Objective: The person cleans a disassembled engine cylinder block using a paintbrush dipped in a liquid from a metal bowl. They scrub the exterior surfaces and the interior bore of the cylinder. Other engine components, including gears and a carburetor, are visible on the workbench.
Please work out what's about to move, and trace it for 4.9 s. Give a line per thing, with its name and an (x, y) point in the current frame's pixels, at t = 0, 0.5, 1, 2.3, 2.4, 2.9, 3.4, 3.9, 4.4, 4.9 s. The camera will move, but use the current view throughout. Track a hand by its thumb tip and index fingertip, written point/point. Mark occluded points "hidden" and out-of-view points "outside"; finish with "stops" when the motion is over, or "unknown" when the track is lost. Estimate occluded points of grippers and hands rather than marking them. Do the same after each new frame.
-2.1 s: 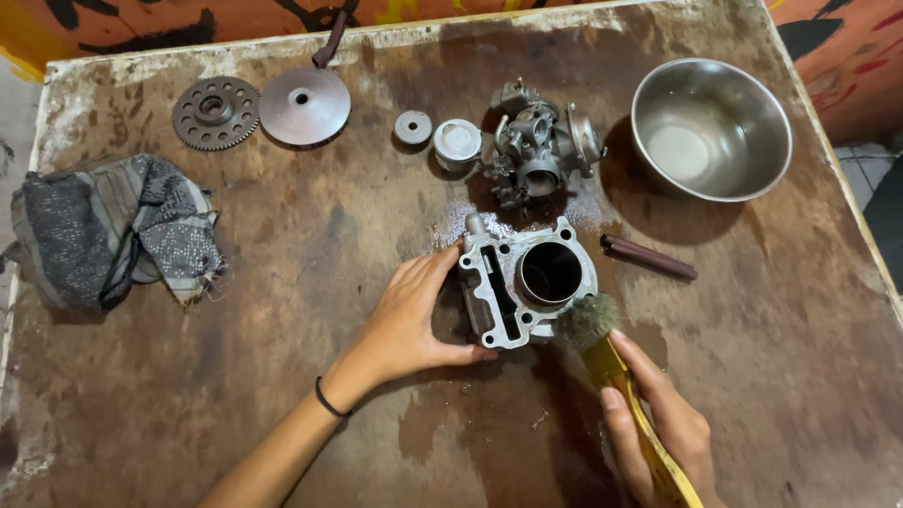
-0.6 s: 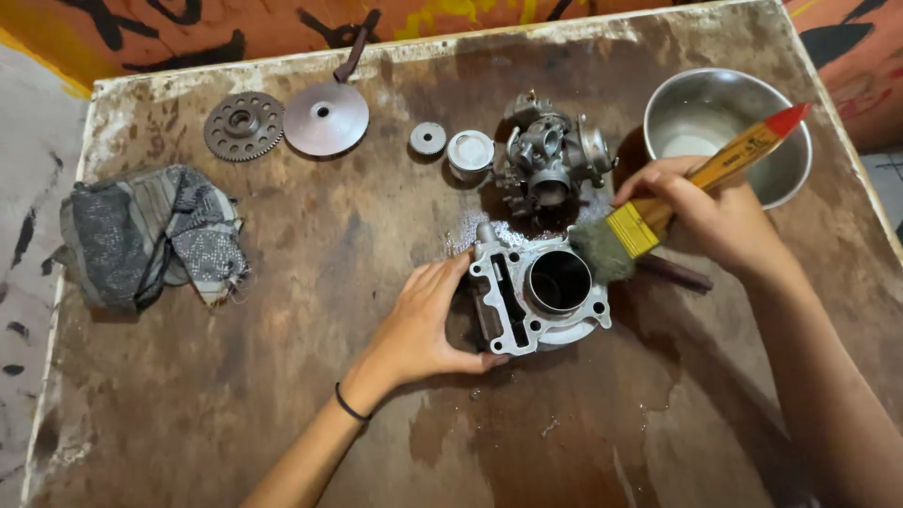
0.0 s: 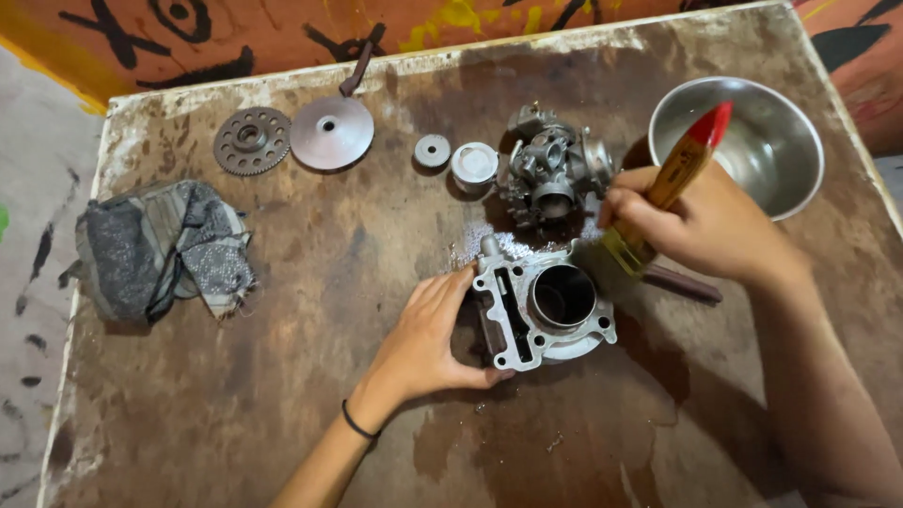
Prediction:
yellow paintbrush with red tip: (663, 195) (657, 215) (672, 194) (686, 257) (685, 243) (675, 258) (686, 232) (679, 250) (651, 205) (651, 209)
right hand: (621, 208)/(614, 220) (624, 205)/(622, 224) (623, 201)/(617, 217) (625, 282)/(621, 286) (614, 268)/(621, 278) (624, 291)/(626, 296) (620, 250)/(628, 266) (615, 261)/(615, 269) (598, 194)/(597, 200) (598, 196)/(594, 188)

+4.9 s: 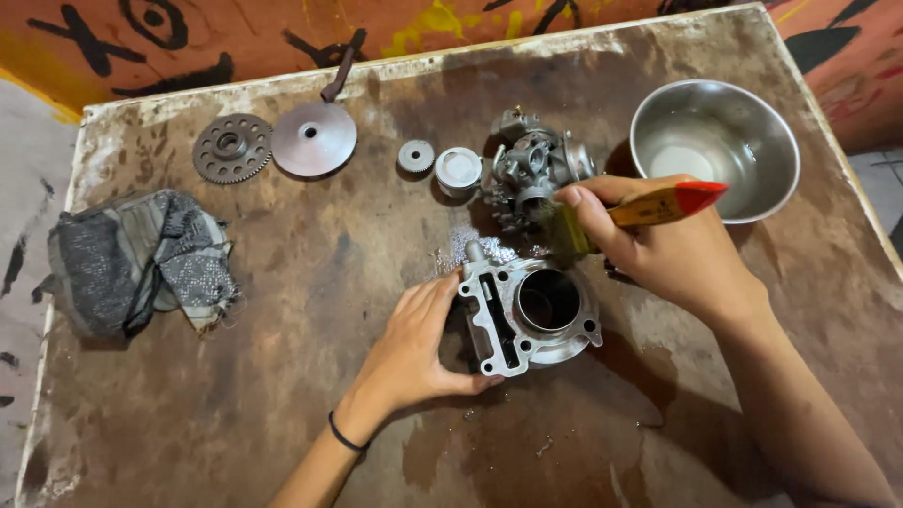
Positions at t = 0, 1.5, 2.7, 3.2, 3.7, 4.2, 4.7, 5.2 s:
yellow paintbrush with red tip: (631, 213) (580, 296) (576, 292) (573, 307) (569, 283) (571, 298) (569, 297) (566, 309)
right hand: (578, 201)/(574, 193) (516, 328)/(488, 283) (525, 299)/(508, 278) (516, 324)/(519, 311) (498, 303)/(502, 291) (517, 317)/(518, 310) (497, 324)/(506, 310) (508, 328)/(520, 319)

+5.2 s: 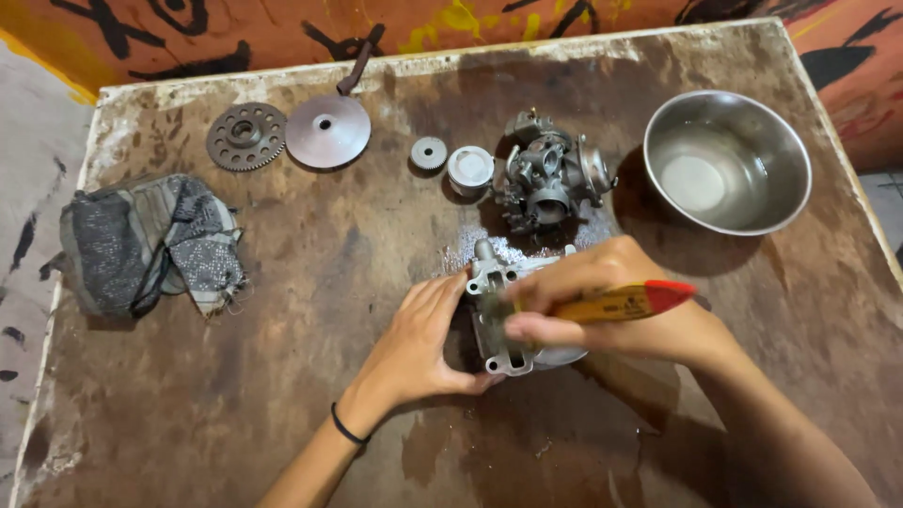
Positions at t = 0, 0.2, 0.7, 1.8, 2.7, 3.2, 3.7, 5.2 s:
yellow paintbrush with red tip: (583, 309) (583, 297) (582, 300) (588, 322) (573, 280) (570, 317) (566, 280) (581, 278)
right hand: (524, 325)/(535, 317) (506, 313)/(514, 301) (518, 323)/(533, 314) (519, 356)/(531, 335) (507, 313)/(522, 297) (506, 354)/(524, 336) (508, 316)/(525, 310) (515, 302)/(521, 286)

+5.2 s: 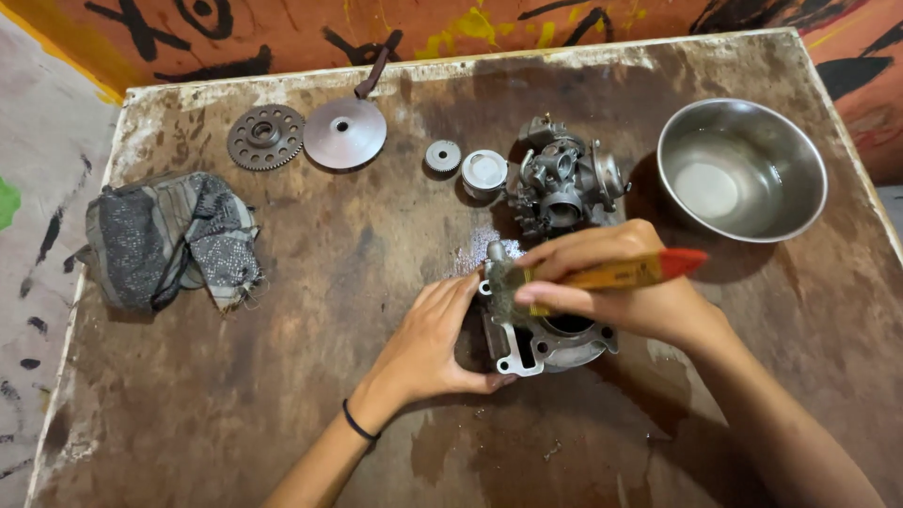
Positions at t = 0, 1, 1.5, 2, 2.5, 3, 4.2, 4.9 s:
yellow paintbrush with red tip: (595, 278) (615, 299) (604, 283) (598, 290) (604, 297) (607, 278) (614, 317) (780, 170)
right hand: (530, 301)/(535, 285) (557, 332)/(552, 310) (550, 308)/(550, 300) (540, 306)/(541, 290) (554, 316)/(554, 304) (556, 306)/(561, 301) (558, 334)/(569, 323) (730, 161)/(744, 158)

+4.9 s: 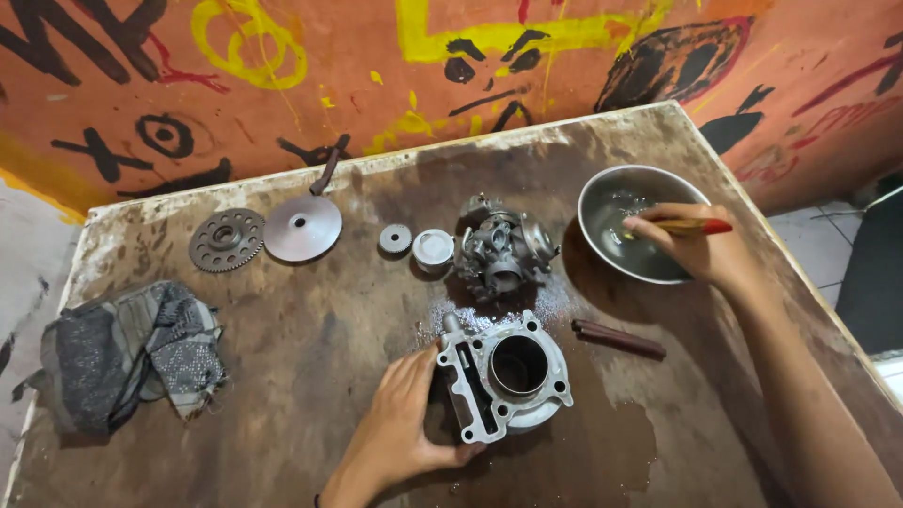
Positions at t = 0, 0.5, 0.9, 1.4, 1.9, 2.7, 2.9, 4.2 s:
yellow paintbrush with red tip: (672, 227) (769, 164) (668, 254) (619, 361) (543, 378) (533, 341) (525, 323) (537, 396)
right hand: (632, 224)/(644, 219) (704, 177)/(696, 148) (656, 256)/(634, 231) (563, 383)/(554, 359) (499, 407)/(490, 382) (494, 371)/(510, 375) (484, 370)/(507, 380) (469, 412)/(524, 441)

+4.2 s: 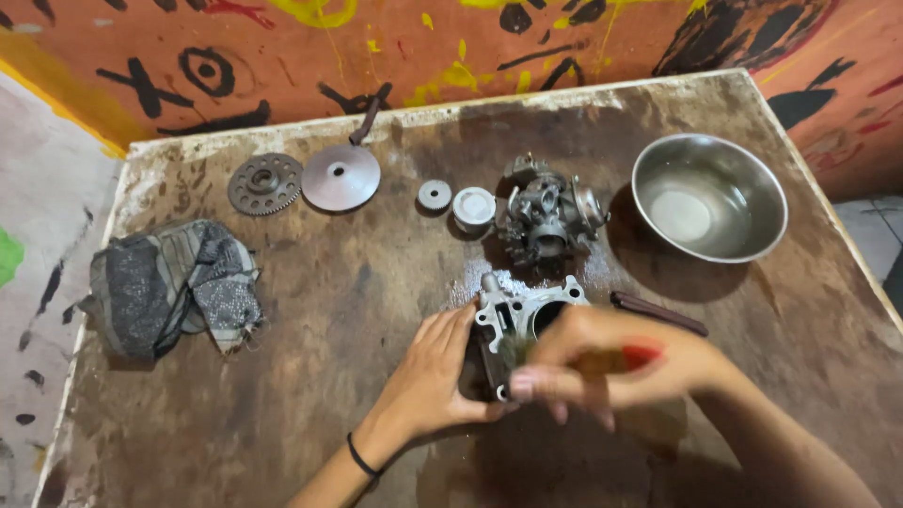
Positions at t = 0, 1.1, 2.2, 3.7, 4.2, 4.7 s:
yellow paintbrush with red tip: (586, 361) (555, 338) (543, 375) (678, 380) (654, 377) (634, 422)
right hand: (514, 370)/(566, 405) (528, 356)/(510, 324) (519, 390)/(495, 364) (612, 373)/(617, 352) (592, 372)/(598, 354) (588, 401)/(592, 377)

